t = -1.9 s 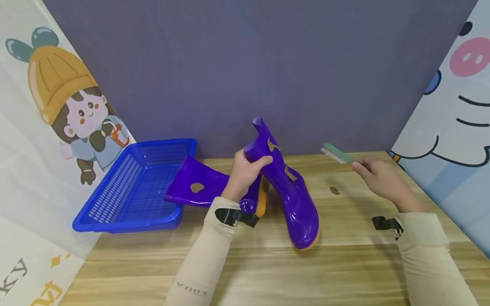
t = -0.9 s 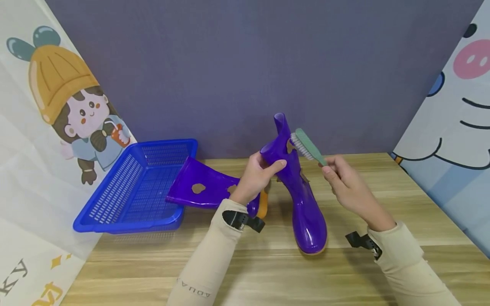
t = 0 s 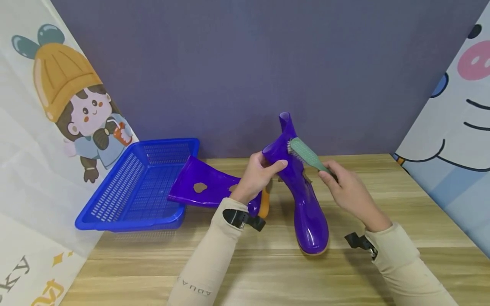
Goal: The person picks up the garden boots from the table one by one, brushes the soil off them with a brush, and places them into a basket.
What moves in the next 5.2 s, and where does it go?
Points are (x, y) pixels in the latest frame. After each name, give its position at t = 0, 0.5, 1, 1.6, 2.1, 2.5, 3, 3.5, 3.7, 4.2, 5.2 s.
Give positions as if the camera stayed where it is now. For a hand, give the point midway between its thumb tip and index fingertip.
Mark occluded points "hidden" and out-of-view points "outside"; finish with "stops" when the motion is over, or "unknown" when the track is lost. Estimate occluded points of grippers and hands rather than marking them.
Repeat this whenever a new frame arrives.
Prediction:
green scrubbing brush: (309, 156) (311, 157) (308, 153) (294, 154) (300, 156) (307, 154) (297, 156) (303, 156) (305, 157) (313, 151) (298, 166)
left hand: (288, 160) (285, 157) (285, 155) (283, 155) (281, 153) (281, 154) (282, 154) (281, 153) (280, 154) (279, 154) (283, 156)
right hand: (322, 173) (326, 174) (321, 171) (304, 171) (313, 174) (321, 173) (313, 175) (318, 176) (320, 176) (325, 169) (312, 184)

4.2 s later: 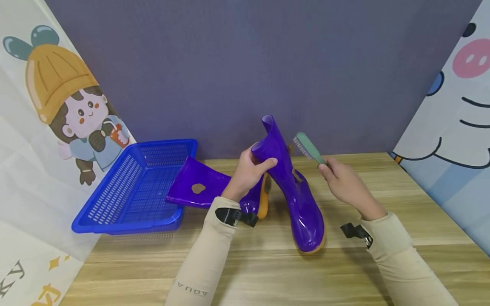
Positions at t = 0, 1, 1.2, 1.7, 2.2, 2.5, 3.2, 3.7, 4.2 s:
green scrubbing brush: (311, 150) (296, 165) (296, 169) (298, 176) (304, 180) (308, 172) (297, 178) (306, 180) (294, 169)
right hand: (323, 168) (311, 184) (311, 188) (316, 192) (323, 195) (323, 187) (313, 194) (324, 195) (312, 190)

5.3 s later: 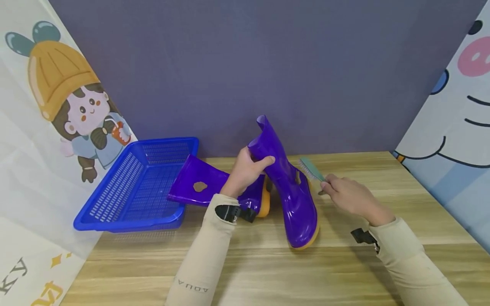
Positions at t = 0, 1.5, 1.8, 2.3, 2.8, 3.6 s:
purple garden boot: (288, 184) (289, 182) (292, 182) (290, 167) (268, 159) (190, 126)
green scrubbing brush: (315, 172) (322, 175) (323, 169) (325, 167) stops
left hand: (275, 153) (274, 147) (282, 146) (272, 135) (248, 126) (151, 85)
right hand: (325, 188) (333, 190) (336, 186) (340, 185) stops

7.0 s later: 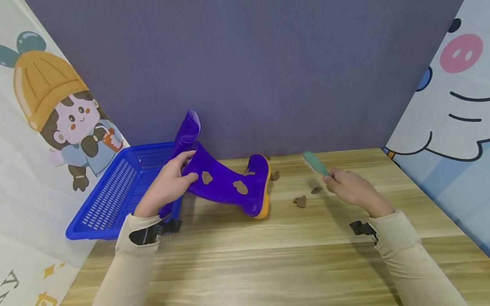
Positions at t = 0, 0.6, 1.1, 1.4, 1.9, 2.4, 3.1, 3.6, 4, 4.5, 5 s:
purple garden boot: (224, 184) (247, 178) (253, 176) (252, 175) (245, 175) (250, 174) (256, 175) stops
green scrubbing brush: (317, 165) (317, 165) (316, 165) (314, 167) (308, 168) (287, 154) (269, 162) (269, 163) (271, 163) (271, 163) (276, 162)
left hand: (197, 163) (233, 157) (250, 161) (243, 159) (234, 158) (243, 150) (254, 156) stops
right hand: (332, 183) (331, 183) (331, 183) (329, 184) (318, 184) (299, 177) (279, 184) (281, 186) (282, 186) (284, 186) (289, 185)

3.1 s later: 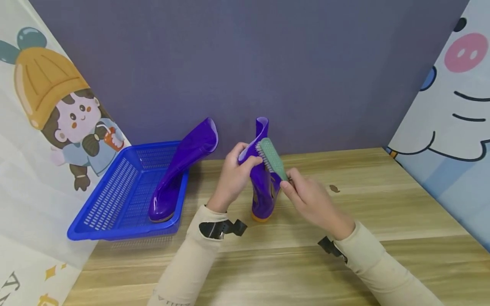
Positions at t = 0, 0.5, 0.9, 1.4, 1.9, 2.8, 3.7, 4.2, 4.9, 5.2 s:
green scrubbing brush: (274, 162) (274, 163) (275, 163) (276, 163) (280, 162) (275, 165) (282, 165) (280, 161) (283, 166) (288, 168)
right hand: (284, 183) (287, 186) (287, 185) (289, 186) (294, 185) (291, 188) (299, 186) (297, 185) (300, 187) (304, 186)

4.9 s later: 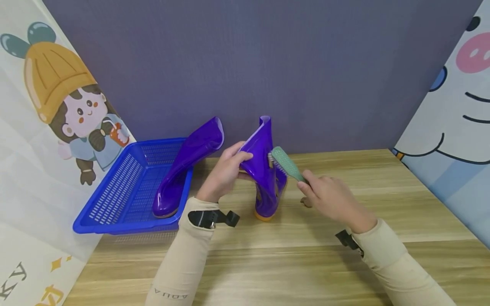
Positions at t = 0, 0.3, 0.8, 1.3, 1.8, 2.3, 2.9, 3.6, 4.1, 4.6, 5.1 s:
purple garden boot: (263, 172) (263, 171) (260, 172) (255, 173) (250, 173) stops
green scrubbing brush: (288, 165) (293, 167) (298, 162) (286, 175) (282, 195) (281, 190) (289, 181) (282, 187) (287, 179) (280, 185) (288, 184)
left hand: (257, 152) (256, 153) (249, 153) (242, 151) (231, 150) stops
right hand: (305, 187) (309, 186) (314, 183) (305, 192) (302, 203) (300, 201) (304, 193) (300, 200) (304, 194) (297, 200) (304, 195)

